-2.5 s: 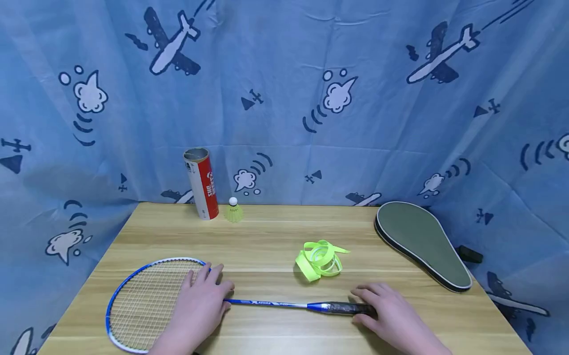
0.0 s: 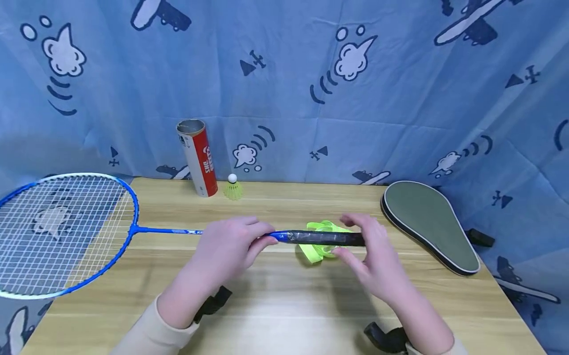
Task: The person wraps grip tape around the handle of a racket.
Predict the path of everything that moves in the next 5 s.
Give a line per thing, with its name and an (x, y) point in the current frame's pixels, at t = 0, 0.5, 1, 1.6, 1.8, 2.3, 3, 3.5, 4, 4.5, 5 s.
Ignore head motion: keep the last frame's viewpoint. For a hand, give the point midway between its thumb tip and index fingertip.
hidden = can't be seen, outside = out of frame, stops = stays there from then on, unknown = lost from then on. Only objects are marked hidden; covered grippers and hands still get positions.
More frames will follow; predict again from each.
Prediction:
blue badminton racket: (181, 232) (178, 234) (179, 235) (175, 234) (174, 233) (182, 235) (191, 239) (193, 242) (190, 251) (189, 256) (187, 253)
neon yellow-green grip tape: (321, 243) (321, 243) (330, 256) (334, 272) (334, 271) (335, 276) (337, 277) (335, 277) (328, 288) (326, 286) (324, 283)
left hand: (287, 240) (286, 239) (286, 242) (284, 236) (283, 233) (290, 241) (297, 247) (299, 247) (310, 242) (305, 237) (298, 235)
right hand: (353, 228) (348, 267) (349, 264) (361, 249) (364, 256) (351, 284) (341, 251) (334, 247) (322, 246) (319, 257) (324, 265)

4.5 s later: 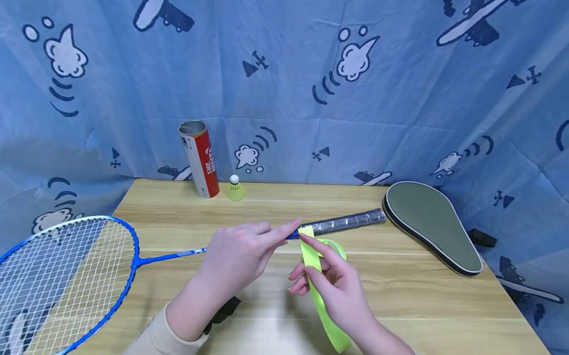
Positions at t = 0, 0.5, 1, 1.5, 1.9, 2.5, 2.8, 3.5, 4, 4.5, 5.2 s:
blue badminton racket: (184, 254) (182, 252) (193, 255) (196, 257) (197, 259) (196, 261) (195, 260) (187, 246) (186, 253) (181, 255) (184, 263)
neon yellow-green grip tape: (320, 278) (318, 276) (323, 286) (324, 287) (323, 287) (321, 293) (322, 289) (315, 279) (313, 276) (305, 273) (305, 274)
left hand: (299, 232) (291, 231) (304, 249) (304, 253) (304, 255) (304, 256) (302, 254) (302, 245) (298, 242) (290, 245) (288, 254)

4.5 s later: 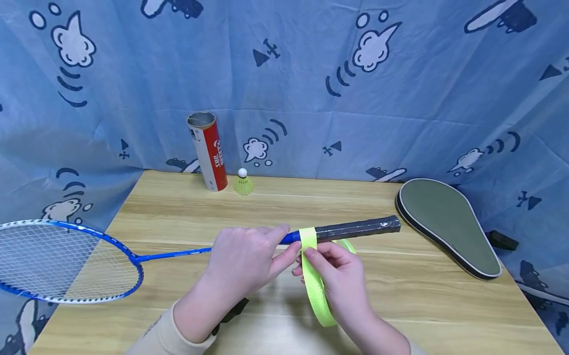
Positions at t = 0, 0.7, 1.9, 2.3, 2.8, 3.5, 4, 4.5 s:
blue badminton racket: (188, 252) (190, 260) (191, 250) (196, 248) (202, 253) (190, 250) (200, 255) (200, 250)
neon yellow-green grip tape: (315, 274) (314, 275) (322, 264) (322, 268) (322, 271) (320, 255) (321, 259) (325, 251)
right hand: (313, 251) (316, 255) (322, 256) (321, 254) (319, 249) (323, 253) (322, 251) (330, 250)

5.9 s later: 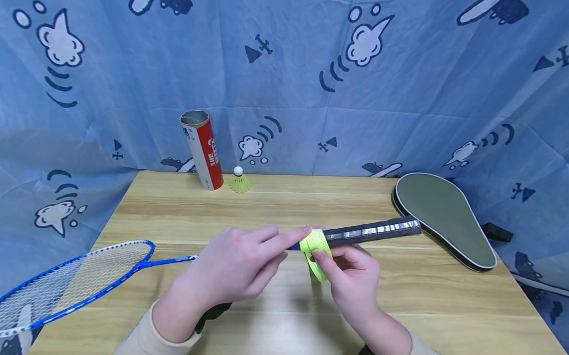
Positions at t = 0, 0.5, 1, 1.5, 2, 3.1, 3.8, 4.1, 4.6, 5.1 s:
blue badminton racket: (196, 257) (208, 230) (215, 208) (212, 218) (199, 219) (199, 217) (199, 210) (193, 210) (192, 214) (197, 205)
neon yellow-green grip tape: (316, 250) (330, 243) (340, 230) (343, 228) (337, 227) (336, 224) (334, 222) stops
left hand: (303, 244) (277, 227) (244, 206) (244, 214) (236, 218) (236, 215) (234, 207) (227, 203) (230, 211) (227, 201)
right hand: (324, 252) (347, 234) (354, 221) (357, 220) (352, 226) (354, 227) (353, 221) stops

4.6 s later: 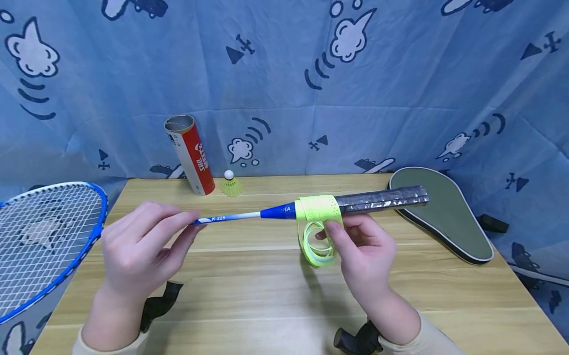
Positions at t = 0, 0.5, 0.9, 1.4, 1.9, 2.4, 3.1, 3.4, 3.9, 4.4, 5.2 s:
blue badminton racket: (169, 224) (174, 214) (177, 213) (177, 216) (168, 211) (170, 215) (169, 223) (172, 219) (171, 215) stops
left hand: (211, 218) (206, 209) (209, 208) (207, 210) (203, 206) (207, 209) (206, 214) (210, 213) (207, 210) stops

